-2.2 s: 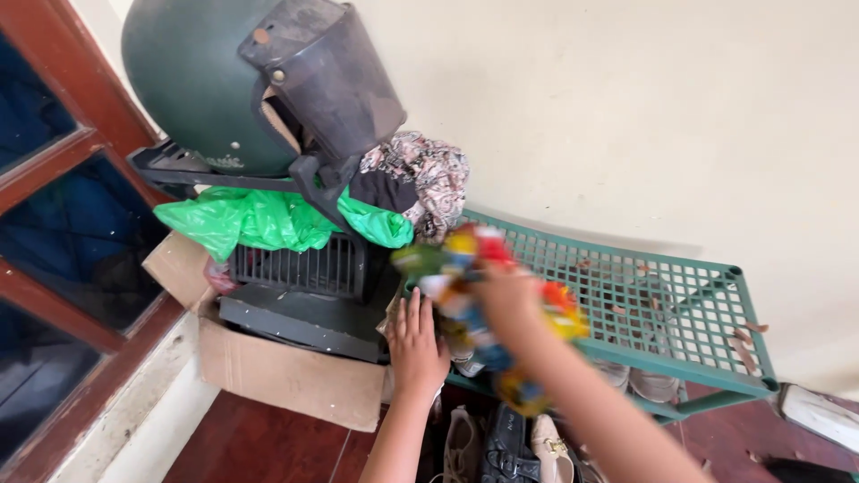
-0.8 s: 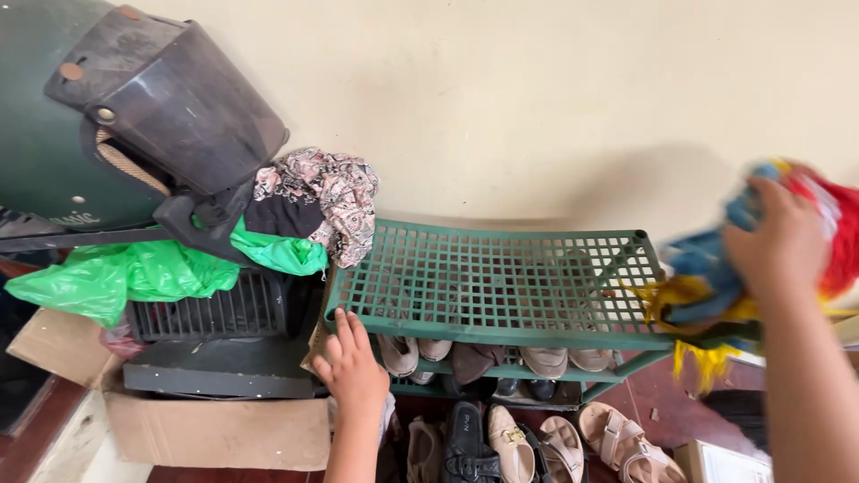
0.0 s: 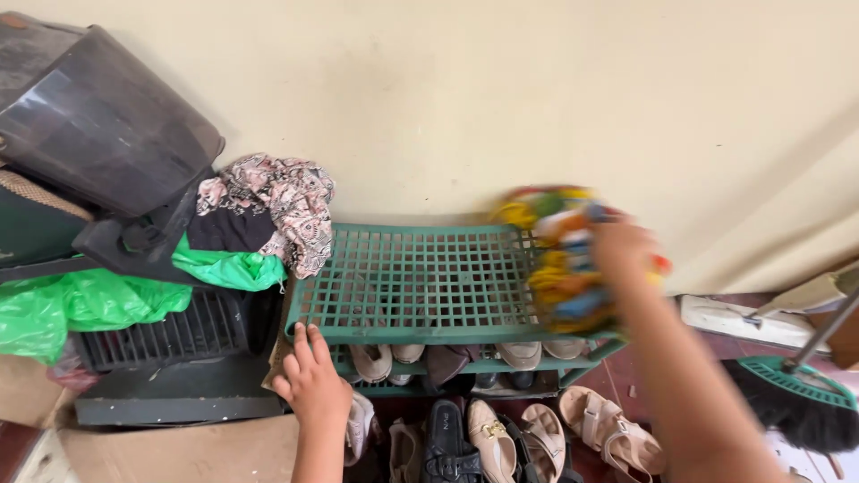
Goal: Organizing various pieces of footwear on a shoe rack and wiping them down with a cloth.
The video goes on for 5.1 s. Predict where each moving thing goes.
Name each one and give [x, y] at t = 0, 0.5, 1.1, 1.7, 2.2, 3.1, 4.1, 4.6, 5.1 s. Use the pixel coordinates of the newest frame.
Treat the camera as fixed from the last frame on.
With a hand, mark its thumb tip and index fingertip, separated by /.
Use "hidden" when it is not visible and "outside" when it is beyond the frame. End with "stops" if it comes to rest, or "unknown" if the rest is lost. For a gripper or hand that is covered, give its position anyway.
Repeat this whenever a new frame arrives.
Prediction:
multicolored fringed cloth: [574, 258] [596, 273] [704, 365] [609, 412] [606, 415] [683, 389] [582, 431] [602, 439] [652, 444]
green plastic shoe rack: [450, 295] [450, 295] [487, 326] [497, 302] [500, 306] [494, 313] [480, 291] [513, 296] [561, 297]
left hand: [327, 375]/[309, 328] [334, 378]/[309, 326] [335, 372]/[310, 322] [320, 351]/[282, 322] [321, 351]/[284, 321] [317, 358]/[284, 318] [311, 356]/[285, 320] [353, 352]/[318, 322] [404, 346]/[372, 316]
right hand: [593, 220]/[605, 220] [575, 281]/[552, 265] [726, 339]/[731, 302] [604, 357]/[613, 351] [607, 358]/[621, 353] [673, 316]/[693, 313] [579, 373]/[588, 363] [608, 378]/[617, 374] [655, 393]/[667, 388]

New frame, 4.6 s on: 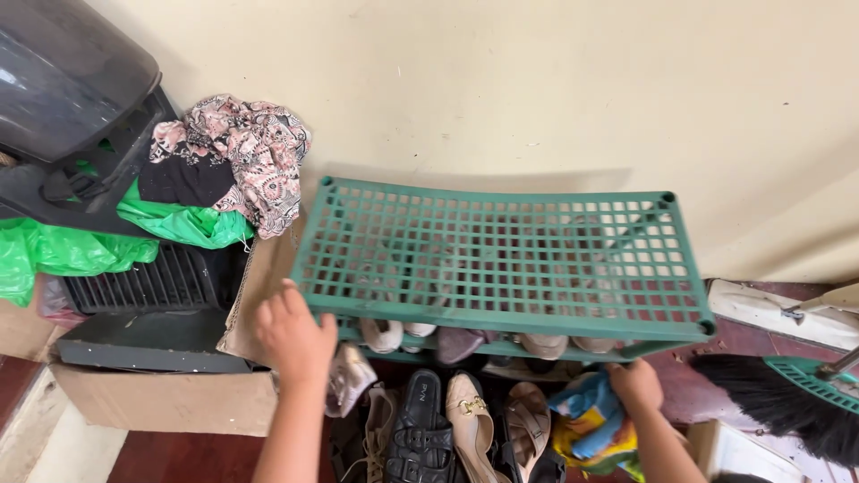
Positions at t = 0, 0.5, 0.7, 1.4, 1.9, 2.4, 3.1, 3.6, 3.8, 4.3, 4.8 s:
multicolored fringed cloth: [593, 423] [647, 434] [648, 445] [490, 298] [706, 270] [491, 251] [418, 263] [819, 307] [674, 297] [733, 286] [611, 294]
green plastic shoe rack: [497, 268] [546, 271] [556, 275] [533, 284] stops
left hand: [324, 315]/[285, 281] [378, 312]/[343, 279] [380, 312]/[347, 279] [391, 339]/[378, 284] [395, 343]/[371, 291] [391, 349]/[377, 292] [394, 346]/[365, 290] [383, 343]/[374, 288] [386, 348]/[376, 289] [382, 345]/[377, 288] [362, 334]/[337, 279]
right hand: [608, 361]/[619, 358] [658, 382]/[673, 378] [676, 409]/[683, 398] [527, 271]/[511, 242] [702, 241]/[725, 194] [499, 212]/[489, 195] [420, 317]/[394, 284] [796, 296]/[797, 252] [621, 277]/[603, 240] [772, 265]/[768, 244] [521, 301]/[504, 251]

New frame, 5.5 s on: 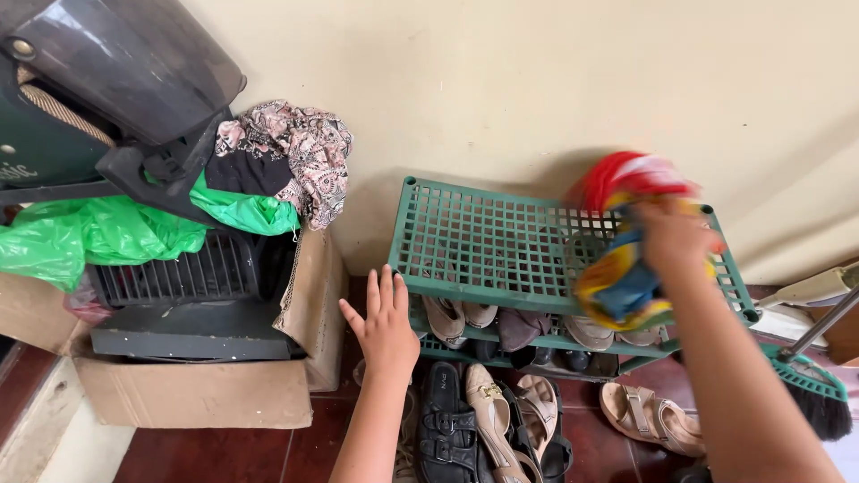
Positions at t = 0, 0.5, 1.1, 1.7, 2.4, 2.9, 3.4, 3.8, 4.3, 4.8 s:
multicolored fringed cloth: [634, 244] [467, 227] [786, 310] [680, 365] outside outside outside outside outside outside
left hand: [395, 324]/[394, 277] [402, 329]/[396, 284] [401, 331]/[390, 279] [424, 349]/[409, 293] [578, 478]/[562, 444] [566, 477]/[550, 444] outside outside outside [503, 468]/outside
right hand: [650, 229]/[642, 214] [440, 258]/[412, 225] [716, 299]/[698, 266] [664, 415]/[642, 370] outside/[655, 476] outside outside outside/[657, 477] outside outside

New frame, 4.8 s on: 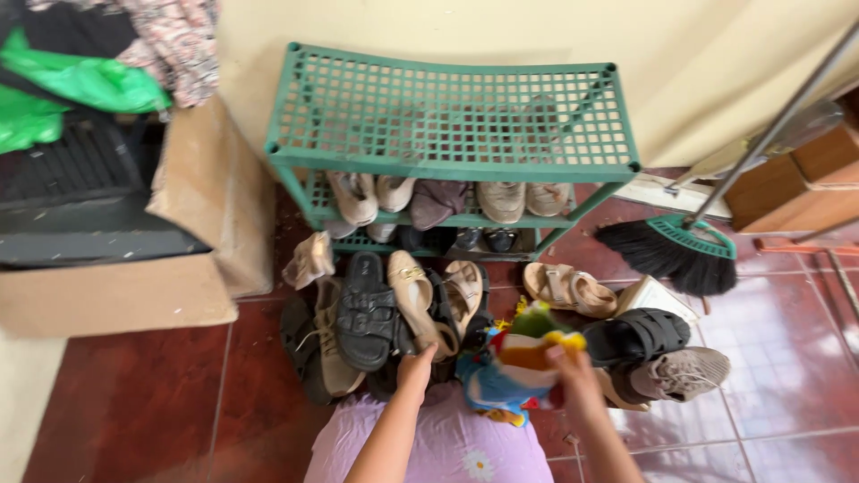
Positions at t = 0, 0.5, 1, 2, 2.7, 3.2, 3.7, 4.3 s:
multicolored fringed cloth: [517, 369] [498, 358] [521, 348] [502, 378] [520, 386] [514, 375] [512, 382] [520, 382]
beige slingback shoe with gold buckle: [417, 302] [417, 295] [483, 299] [472, 282] [487, 340] [466, 342] [463, 347] [457, 352]
left hand: [434, 344]/[429, 359] [443, 335]/[435, 338] [446, 369]/[445, 346] [437, 355]/[438, 333] [470, 354]/[458, 341] [454, 360]/[445, 348] [448, 367]/[450, 353] [441, 372]/[443, 362]
right hand: [561, 349]/[556, 350] [518, 367]/[516, 352] [516, 344]/[513, 340] [539, 350]/[518, 343] [559, 355]/[568, 337] [526, 309]/[520, 298] [515, 308]/[510, 281] [522, 313]/[518, 299]

